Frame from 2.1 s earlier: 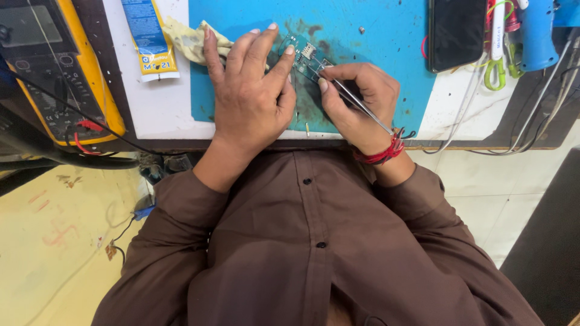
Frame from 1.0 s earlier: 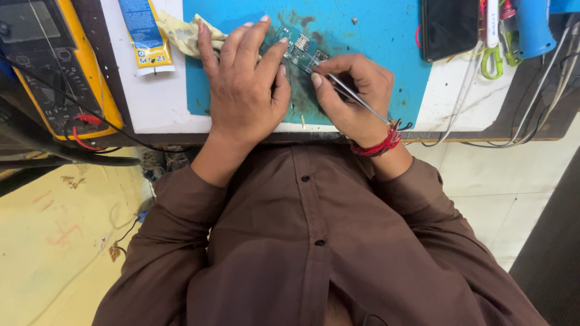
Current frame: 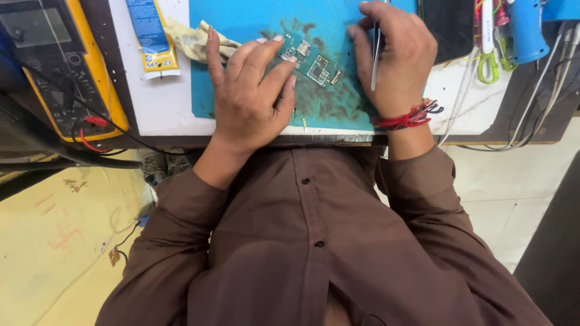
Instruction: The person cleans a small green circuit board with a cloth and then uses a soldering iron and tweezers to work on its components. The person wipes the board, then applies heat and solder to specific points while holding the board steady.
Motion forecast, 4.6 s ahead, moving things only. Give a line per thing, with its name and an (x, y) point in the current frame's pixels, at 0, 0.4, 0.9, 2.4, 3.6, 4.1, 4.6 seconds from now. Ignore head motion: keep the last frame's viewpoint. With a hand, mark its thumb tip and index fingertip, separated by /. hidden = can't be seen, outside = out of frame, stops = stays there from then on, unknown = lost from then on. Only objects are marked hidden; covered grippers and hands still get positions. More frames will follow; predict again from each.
metal tweezers: (376, 45) (327, 80) (350, 98) (179, 101) (252, 78) (261, 89) (259, 80)
black soldering iron: hidden hidden hidden (419, 40) (374, 84) (338, 95) (378, 59)
left hand: (287, 79)/(290, 64) (282, 79)/(286, 60) (278, 104)/(278, 83) (218, 104)/(200, 88) (275, 77)/(268, 73) (288, 86)/(278, 82) (286, 83)/(270, 70)
right hand: (359, 32)/(367, 14) (308, 77)/(311, 68) (327, 87)/(324, 58) (386, 13)/outside (365, 82)/(374, 63) (310, 89)/(316, 71) (349, 56)/(366, 29)

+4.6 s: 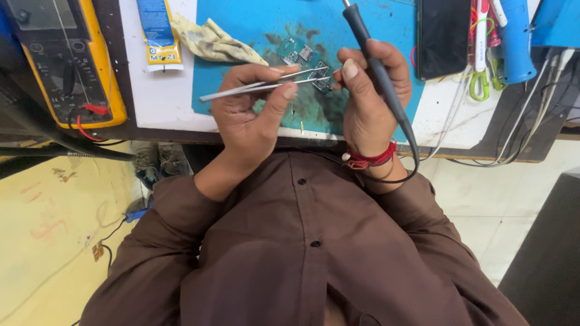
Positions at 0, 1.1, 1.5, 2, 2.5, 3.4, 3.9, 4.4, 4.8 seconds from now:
metal tweezers: (263, 85) (272, 89) (271, 87) hidden hidden hidden (249, 30) (258, 81) (269, 94)
black soldering iron: (379, 72) (371, 72) (365, 74) (397, 23) (373, 24) (374, 24) (382, 81) (343, 94) (352, 120)
left hand: (289, 90)/(274, 76) (294, 85)/(280, 82) (293, 83)/(279, 80) outside/(241, 5) outside outside/(263, 5) (273, 17)/(267, 26) (278, 70)/(268, 72) (286, 84)/(277, 84)
right hand: (351, 68)/(369, 44) (347, 64)/(365, 38) (343, 64)/(355, 46) outside outside outside (355, 58)/(356, 34) (313, 86)/(333, 63) (336, 104)/(346, 95)

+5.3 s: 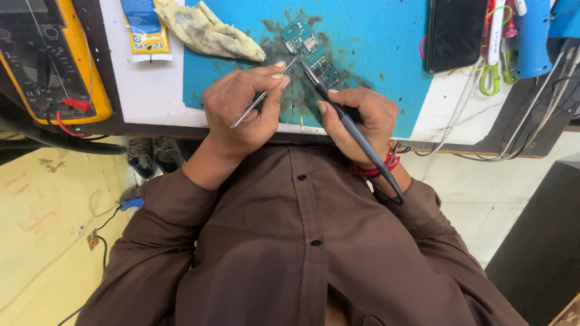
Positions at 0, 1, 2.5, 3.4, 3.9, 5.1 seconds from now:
metal tweezers: (265, 92) (265, 93) (260, 86) (257, 81) stops
left hand: (283, 80)/(272, 81) (283, 80)/(274, 82) (280, 74)/(271, 76) (276, 70)/(267, 71) stops

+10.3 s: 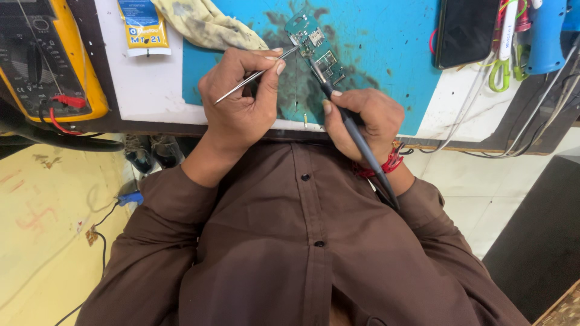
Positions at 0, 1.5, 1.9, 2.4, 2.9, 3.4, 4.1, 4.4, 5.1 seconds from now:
metal tweezers: (256, 74) (245, 65) stops
black soldering iron: (348, 122) (340, 112) (337, 109) stops
left hand: (279, 62)/(268, 65) (268, 51)/(255, 55) (269, 52)/(253, 52) (271, 55)/(259, 56) stops
right hand: (329, 102)/(338, 98) (319, 93)/(327, 88) (316, 93)/(329, 83) (312, 91)/(324, 81) stops

